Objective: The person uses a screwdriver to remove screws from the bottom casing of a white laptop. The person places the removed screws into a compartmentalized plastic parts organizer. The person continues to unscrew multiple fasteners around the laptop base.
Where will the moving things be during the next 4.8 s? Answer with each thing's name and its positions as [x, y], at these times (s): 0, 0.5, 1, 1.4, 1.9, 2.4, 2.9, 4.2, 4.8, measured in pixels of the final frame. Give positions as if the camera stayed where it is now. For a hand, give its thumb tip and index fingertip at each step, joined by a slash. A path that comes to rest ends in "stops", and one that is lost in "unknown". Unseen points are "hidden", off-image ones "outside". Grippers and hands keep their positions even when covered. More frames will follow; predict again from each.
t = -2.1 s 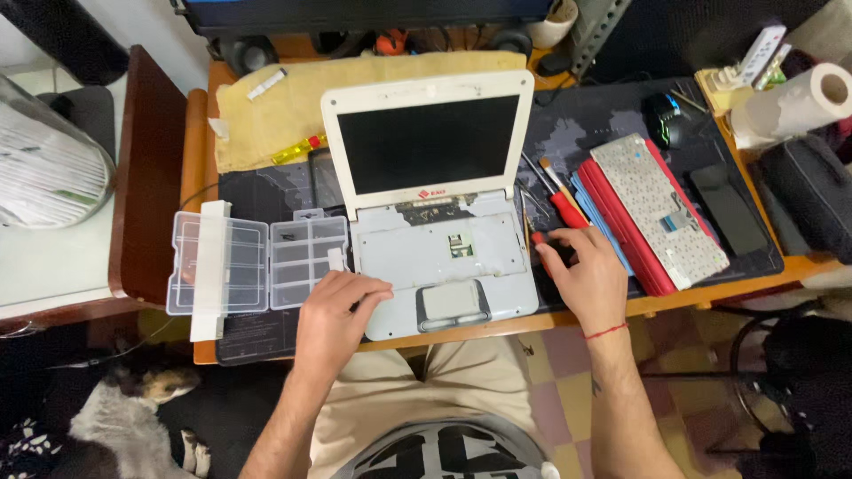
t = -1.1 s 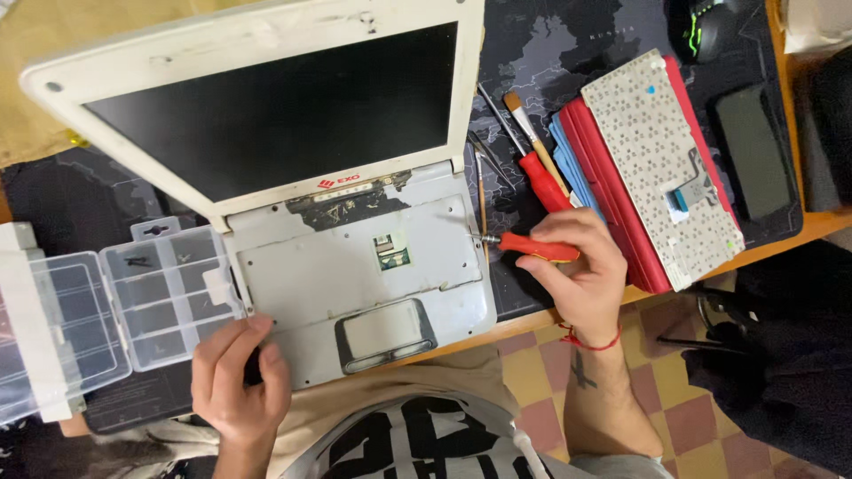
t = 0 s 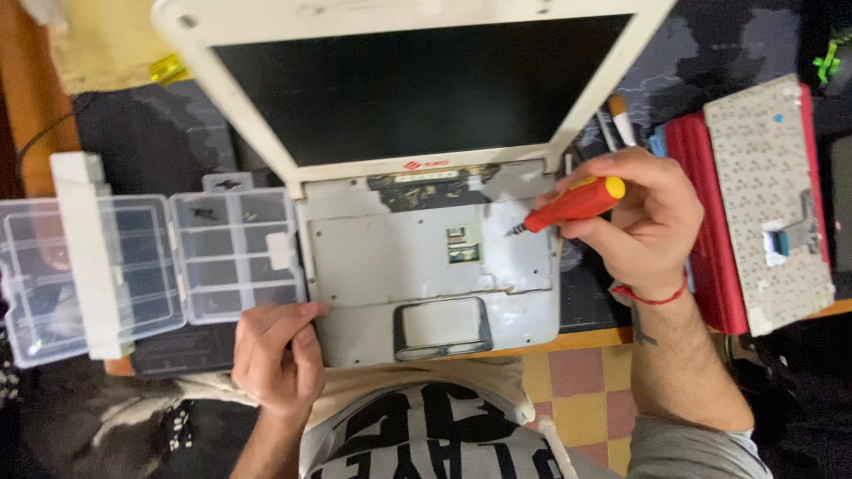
red screwdriver with yellow end cap: [572, 204] [392, 269] [325, 283] [335, 282] [330, 289] [305, 298] [289, 303] [300, 313] [287, 320]
left hand: [301, 328]/[315, 314] [266, 316]/[268, 313] [252, 350]/[294, 328] [310, 345]/[320, 318] [286, 346]/[308, 321] [287, 344]/[307, 323] [295, 333]/[302, 345] [296, 330]/[299, 347] [295, 331]/[294, 352]
right hand: [563, 229]/[597, 169] [398, 288]/[388, 245] [340, 295]/[312, 256] [345, 294]/[324, 260] [348, 297]/[320, 271] [329, 335]/[302, 311] [302, 311]/[276, 323] [308, 349]/[295, 342] [307, 324]/[285, 337]

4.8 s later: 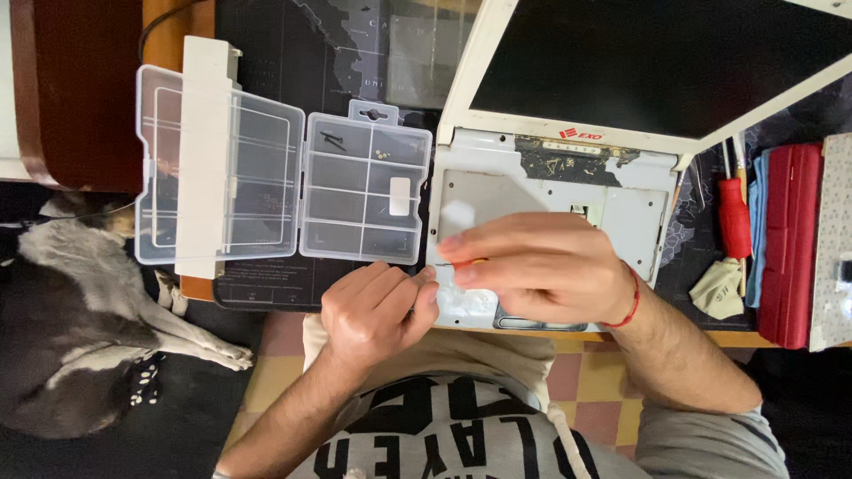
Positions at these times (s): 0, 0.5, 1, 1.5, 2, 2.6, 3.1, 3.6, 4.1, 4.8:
red screwdriver with yellow end cap: [470, 262] [468, 260] [472, 259] [475, 253] [471, 252] [473, 246] [477, 247] [469, 247] [473, 257] [473, 245]
right hand: [489, 269]/[463, 279] [503, 255]/[466, 279] [473, 304]/[470, 281] [486, 267]/[481, 267] [496, 256]/[481, 253] [475, 279]/[471, 259] [479, 263]/[474, 263] [501, 259]/[471, 257] [491, 280]/[464, 278] [487, 257]/[463, 255]

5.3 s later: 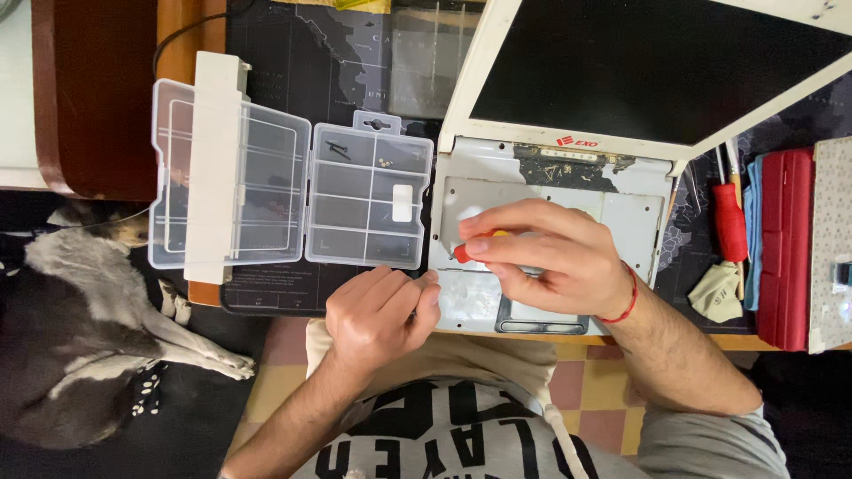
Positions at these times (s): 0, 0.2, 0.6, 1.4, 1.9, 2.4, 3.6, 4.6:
right hand: [489, 256]/[466, 250] [486, 257]/[462, 254] [485, 267]/[473, 278] [481, 280]/[472, 278] [484, 265]/[471, 257] [488, 255]/[472, 248] [488, 251]/[481, 233] [485, 253]/[473, 239]

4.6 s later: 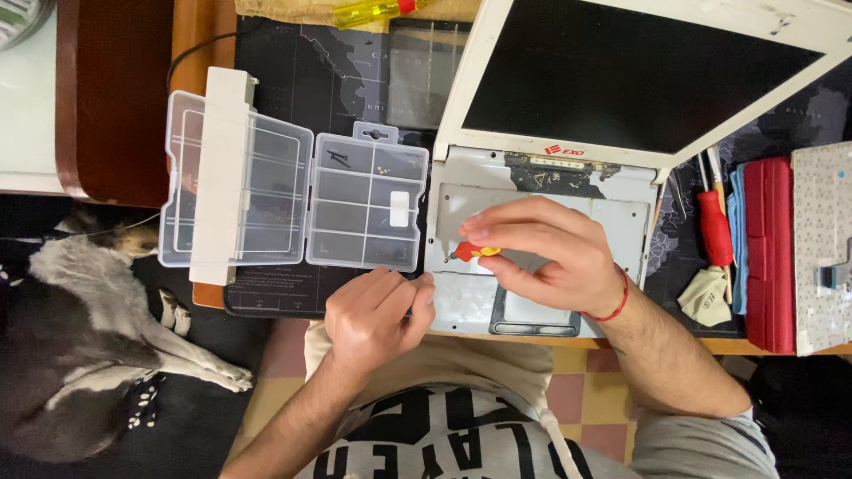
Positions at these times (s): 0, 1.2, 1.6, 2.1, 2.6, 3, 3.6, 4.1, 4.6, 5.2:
right hand: [478, 252]/[467, 238] [477, 249]/[470, 228] [475, 253]/[466, 237] [476, 255]/[468, 240] [474, 280]/[468, 285] [475, 276]/[472, 270] [487, 263]/[454, 259] [470, 279]/[464, 269] [478, 260]/[467, 243] [487, 261]/[464, 261]

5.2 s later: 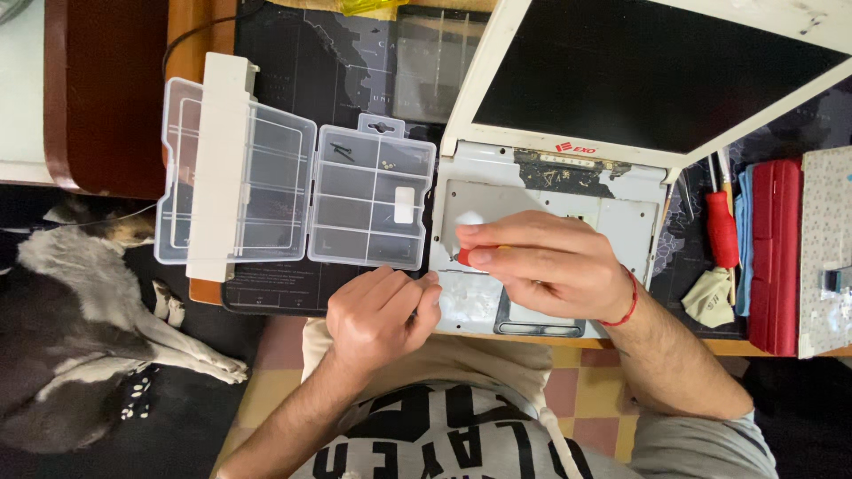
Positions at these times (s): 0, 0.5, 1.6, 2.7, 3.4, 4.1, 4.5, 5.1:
red screwdriver with yellow end cap: [477, 254] [483, 250] [547, 214] [561, 243] [572, 258] [582, 236] [587, 230] [588, 219]
left hand: [433, 283]/[416, 306] [434, 281]/[417, 305] [437, 274]/[443, 269] outside [476, 61]/[466, 68] [478, 51]/[468, 41] outside outside
right hand: [497, 263]/[474, 263] [500, 266]/[475, 268] [538, 228]/[551, 197] [545, 250]/[552, 232] [549, 267]/[554, 247] [561, 242]/[566, 221] [568, 237]/[576, 214] [569, 229]/[598, 200]

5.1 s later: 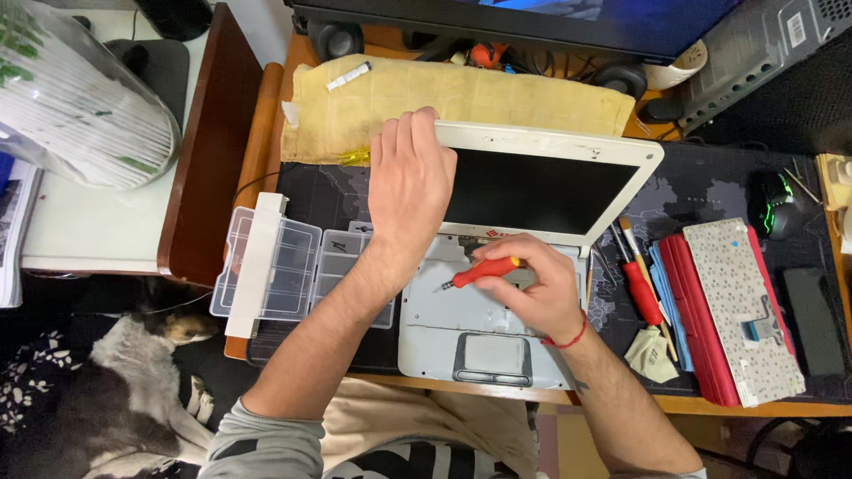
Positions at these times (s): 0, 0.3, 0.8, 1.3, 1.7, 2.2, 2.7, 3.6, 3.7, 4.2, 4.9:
red screwdriver with yellow end cap: [483, 271] [491, 276] [517, 250] [516, 165] [503, 154] [492, 162] [496, 164] [443, 282] [445, 283] [449, 300] [444, 302]
left hand: [429, 145]/[429, 122] [419, 143]/[432, 114] [418, 138]/[430, 110] [417, 147]/[422, 118] [410, 147]/[419, 118] [408, 148]/[419, 120] [408, 148]/[419, 119] [394, 198]/[403, 198] [396, 221]/[406, 221] [386, 324]/[402, 331] [384, 323]/[404, 326]
right hand: [473, 280]/[486, 258] [487, 289]/[504, 264] [507, 256]/[504, 232] [479, 167]/[518, 146] [461, 154]/[472, 132] [459, 158]/[467, 143] [458, 158]/[458, 138] [426, 301]/[425, 277] [429, 304]/[431, 278] [436, 312]/[435, 295] [431, 310]/[427, 297]

